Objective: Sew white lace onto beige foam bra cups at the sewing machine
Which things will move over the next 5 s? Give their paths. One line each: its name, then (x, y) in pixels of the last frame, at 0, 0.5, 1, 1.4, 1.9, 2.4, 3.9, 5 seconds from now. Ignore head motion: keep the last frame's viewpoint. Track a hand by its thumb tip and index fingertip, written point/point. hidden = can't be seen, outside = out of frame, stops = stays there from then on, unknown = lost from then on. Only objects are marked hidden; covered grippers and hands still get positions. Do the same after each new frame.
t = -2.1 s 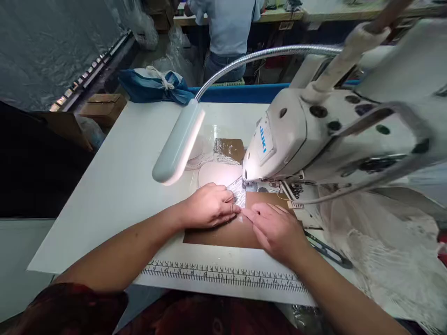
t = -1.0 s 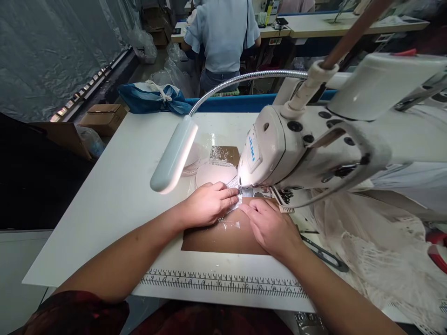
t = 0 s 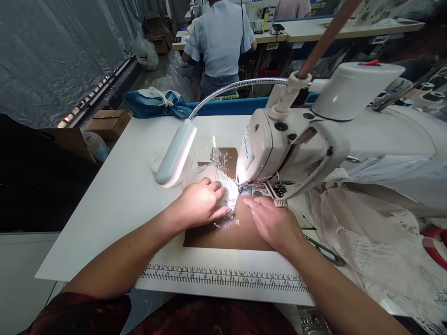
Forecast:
beige foam bra cup with white lace: (217, 183) (218, 192) (215, 192) (215, 191) (215, 185) (216, 179) (204, 180) (211, 244)
small black thread snips: (325, 251) (325, 251) (325, 251) (325, 251) (325, 251) (325, 251) hidden (295, 258)
left hand: (230, 209)/(224, 193) (233, 225)/(230, 214) (235, 215)/(231, 216) (238, 214)/(238, 208) (236, 212)/(239, 199) (234, 208)/(238, 194) (212, 194)/(216, 196) (214, 222)/(217, 216)
right hand: (258, 210)/(245, 200) (254, 215)/(245, 211) (252, 217)/(244, 210) (245, 221)/(242, 223) (246, 217)/(242, 219) (245, 215)/(240, 212) (265, 227)/(254, 213) (273, 239)/(256, 221)

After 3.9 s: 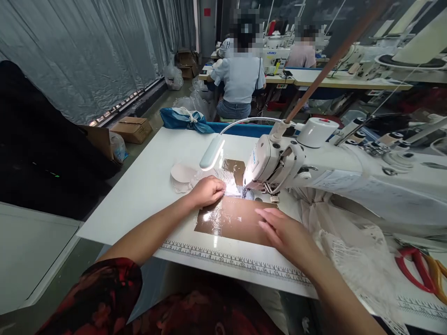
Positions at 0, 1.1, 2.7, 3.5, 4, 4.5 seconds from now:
beige foam bra cup with white lace: (218, 181) (219, 228) (220, 238) (224, 234) stops
small black thread snips: hidden (283, 241) (234, 205) (243, 210) (243, 209) (238, 210)
left hand: (223, 192)/(226, 195) (224, 210)/(226, 208) (232, 217)/(233, 219) (216, 214)/(226, 199) (232, 215)/(232, 218) (234, 215)/(229, 221)
right hand: (263, 221)/(255, 211) (268, 227)/(256, 216) (234, 212)/(231, 207) (235, 214)/(235, 218) (238, 214)/(234, 207) (236, 215)/(231, 213)

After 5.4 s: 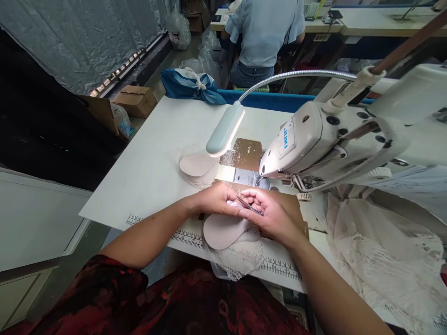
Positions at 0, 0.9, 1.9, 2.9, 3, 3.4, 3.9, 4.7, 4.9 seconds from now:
beige foam bra cup with white lace: (229, 234) (234, 236) (241, 241) (253, 255) (262, 254) (262, 262) (264, 253) stops
beige foam bra cup with white lace: (198, 167) (198, 167) (198, 167) (204, 186) (208, 201) (210, 220) (219, 226) stops
small black thread snips: (249, 206) (246, 200) (254, 209) (248, 230) (262, 222) (249, 201) (251, 191) (246, 206) (245, 207)
left hand: (245, 215)/(238, 214) (245, 213)/(237, 213) (244, 211)/(242, 211) (215, 175)/(213, 168) (220, 179)/(215, 180) (222, 193)/(228, 186) (238, 206)/(232, 208) (242, 212)/(227, 214) (243, 212)/(227, 214)
right hand: (241, 208)/(239, 199) (242, 205)/(240, 199) (252, 212)/(245, 205) (259, 232)/(253, 236) (264, 224)/(259, 228) (237, 203)/(243, 211) (251, 194)/(244, 193) (243, 209)/(240, 207) (242, 208)/(240, 208)

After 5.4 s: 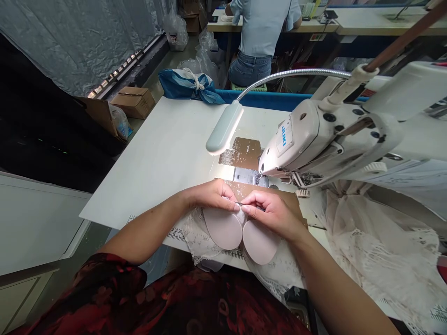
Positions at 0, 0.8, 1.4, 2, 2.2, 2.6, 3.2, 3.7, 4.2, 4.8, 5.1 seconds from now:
beige foam bra cup with white lace: (221, 228) (217, 216) (227, 220) (226, 219) (225, 220) (225, 223) (233, 219) (246, 207) (242, 202) (241, 203) (238, 201)
small black thread snips: (247, 206) (252, 194) (254, 193) (248, 195) (247, 196) (246, 197) (259, 199) (266, 201) (261, 201) (259, 205) (259, 205)
left hand: (242, 210)/(228, 213) (219, 196)/(220, 195) (242, 202)/(236, 201) (241, 198)/(243, 199) (242, 199)/(242, 202) (244, 204)/(233, 207) (234, 199)/(231, 200) (249, 201)/(250, 190) (247, 203)/(252, 183) (244, 200)/(255, 181) (242, 196)/(257, 181)
right hand: (243, 206)/(242, 208) (245, 196)/(242, 204) (244, 192)/(242, 196) (249, 199)/(244, 194) (245, 198)/(242, 196) (243, 199)/(240, 199) (252, 200)/(257, 203) (264, 201)/(254, 195) (269, 204)/(258, 194) stops

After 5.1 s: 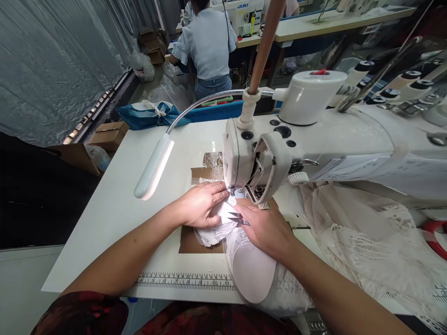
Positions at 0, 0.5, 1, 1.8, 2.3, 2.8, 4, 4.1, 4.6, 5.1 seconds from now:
beige foam bra cup with white lace: (217, 221) (214, 206) (212, 203) (212, 192) (210, 188) (210, 187) (211, 187) (211, 187) (213, 193) (195, 204)
small black thread snips: (239, 220) (245, 217) (239, 217) (238, 217) (238, 216) (237, 221) (237, 222) (237, 220) (268, 218) (266, 244)
left hand: (218, 216)/(231, 195) (228, 218)/(232, 205) (229, 218)/(233, 204) (228, 209)/(234, 202) (223, 205)/(231, 194) (223, 212)/(230, 203) (225, 216)/(232, 208) (226, 216)/(232, 207) (217, 200)/(225, 191) (184, 203)/(182, 204)
right hand: (248, 220)/(236, 211) (251, 217)/(243, 214) (248, 216)/(233, 201) (249, 217)/(233, 201) (250, 217)/(233, 202) (246, 219)/(232, 208) (248, 220)/(233, 210) (249, 219)/(234, 208) (257, 225)/(257, 217) (257, 247)/(259, 245)

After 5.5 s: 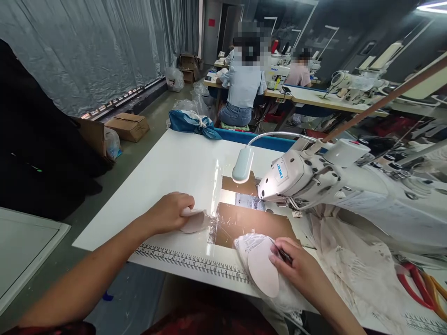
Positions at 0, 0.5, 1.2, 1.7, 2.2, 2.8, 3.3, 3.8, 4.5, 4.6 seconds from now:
beige foam bra cup with white lace: (264, 269) (227, 187) (220, 173) stops
beige foam bra cup with white lace: (195, 221) (171, 168) (164, 177) stops
small black thread snips: (283, 254) (244, 191) (297, 259) (378, 264) (378, 272) (379, 269) hidden hidden (276, 249) (287, 244)
bra cup with loose sheer mesh and lace: hidden hidden hidden (351, 244) (348, 246) (365, 314) (215, 250) (212, 244) (224, 240) (219, 241)
left hand: (189, 211)/(187, 213) (162, 172)/(166, 172) (257, 241)/(265, 231) (358, 241)/(343, 228) (358, 241)/(347, 235) (374, 279)/(372, 285) (228, 235)/(227, 233) (227, 254)/(235, 241) (227, 253)/(232, 238) (220, 246)/(223, 235)
right hand: (273, 254)/(270, 250) (238, 194)/(232, 189) (298, 260)/(284, 247) (374, 260)/(366, 252) (371, 267)/(363, 256) (395, 267)/(367, 249) unknown

